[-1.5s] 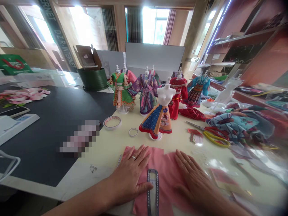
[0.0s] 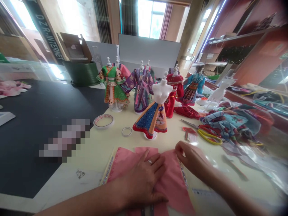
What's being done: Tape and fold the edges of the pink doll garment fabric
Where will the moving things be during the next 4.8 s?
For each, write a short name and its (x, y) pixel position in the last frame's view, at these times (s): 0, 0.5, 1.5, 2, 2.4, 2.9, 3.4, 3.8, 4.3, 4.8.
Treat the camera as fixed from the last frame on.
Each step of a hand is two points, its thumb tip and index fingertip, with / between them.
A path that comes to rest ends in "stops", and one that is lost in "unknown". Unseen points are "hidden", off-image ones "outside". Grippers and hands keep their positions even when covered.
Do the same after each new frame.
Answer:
small white tape roll: (127, 131) (127, 131) (127, 131) (128, 131) (121, 141) (120, 167) (133, 168) (145, 184) (145, 186) (143, 187)
left hand: (169, 200)/(169, 166) (168, 207)/(170, 170) (122, 132)/(127, 132) (125, 136)/(128, 138) (117, 145)/(118, 147) (112, 165)/(107, 177) (129, 175)/(133, 186) (143, 208)/(151, 209) (143, 208)/(153, 202) (144, 209)/(153, 198)
right hand: (180, 151)/(180, 153) (179, 149)/(176, 145) (182, 149)/(179, 148) (180, 148)/(177, 147) (180, 149)/(177, 149) (177, 152)/(175, 151) (171, 172)/(167, 171) (154, 200)/(151, 195) (155, 199)/(152, 208) (154, 201)/(151, 203)

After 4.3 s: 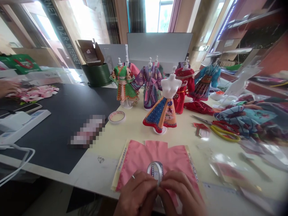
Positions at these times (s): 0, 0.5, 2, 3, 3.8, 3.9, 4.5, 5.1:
small white tape roll: (155, 172) (154, 173) (154, 171) (142, 164) (144, 171) (143, 170) (148, 177) (154, 186)
left hand: (154, 188)/(162, 185) (154, 189)/(163, 182) (153, 183)/(162, 179) (145, 174)/(149, 168) (145, 182)/(153, 178) (144, 183)/(151, 179) (146, 192)/(157, 187) (155, 207)/(165, 197)
right hand: (164, 182)/(162, 189) (164, 185)/(161, 185) (165, 182)/(163, 187) (156, 174)/(152, 174) (181, 179)/(178, 178) (197, 180)/(195, 177) (194, 207)/(190, 208) (172, 200)/(166, 205)

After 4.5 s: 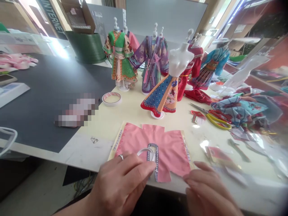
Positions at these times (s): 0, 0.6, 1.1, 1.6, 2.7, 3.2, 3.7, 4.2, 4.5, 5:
small white tape roll: (146, 156) (152, 165) (152, 165) (152, 163) (160, 139) (165, 129) hidden hidden hidden hidden
left hand: (143, 170)/(155, 165) (152, 183)/(161, 174) (151, 183)/(161, 174) (155, 179)/(165, 163) (170, 141)/(172, 137) (176, 131)/(175, 130) (180, 122)/(178, 126) (173, 122)/(170, 131) stops
right hand: (190, 182)/(189, 184) (169, 177)/(164, 181) (169, 176)/(164, 181) (176, 178)/(171, 186) (188, 140)/(186, 143) (191, 133)/(189, 134) (199, 122)/(197, 125) (193, 123)/(191, 126) (192, 125)/(188, 128) (190, 125)/(186, 129)

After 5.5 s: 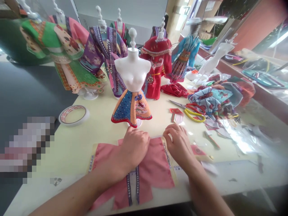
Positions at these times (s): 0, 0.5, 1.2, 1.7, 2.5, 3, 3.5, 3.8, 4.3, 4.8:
small white tape roll: hidden hidden hidden hidden hidden hidden (90, 174) (81, 176) (106, 174) (110, 179)
yellow-handled scissors: (189, 112) (189, 112) (189, 112) (189, 112) (189, 112) (189, 112) (188, 109) (191, 108) (185, 135) (173, 192)
left hand: (146, 135)/(146, 144) (145, 133)/(144, 142) (145, 136)/(144, 145) (146, 137)/(146, 144) (140, 148)/(141, 149) unknown
right hand: (167, 133)/(164, 137) (166, 134)/(163, 137) (167, 133)/(164, 137) (167, 135)/(165, 139) (179, 137)/(175, 136) (235, 146)/(228, 145) (186, 110)/(188, 108) (192, 107)/(197, 107) unknown

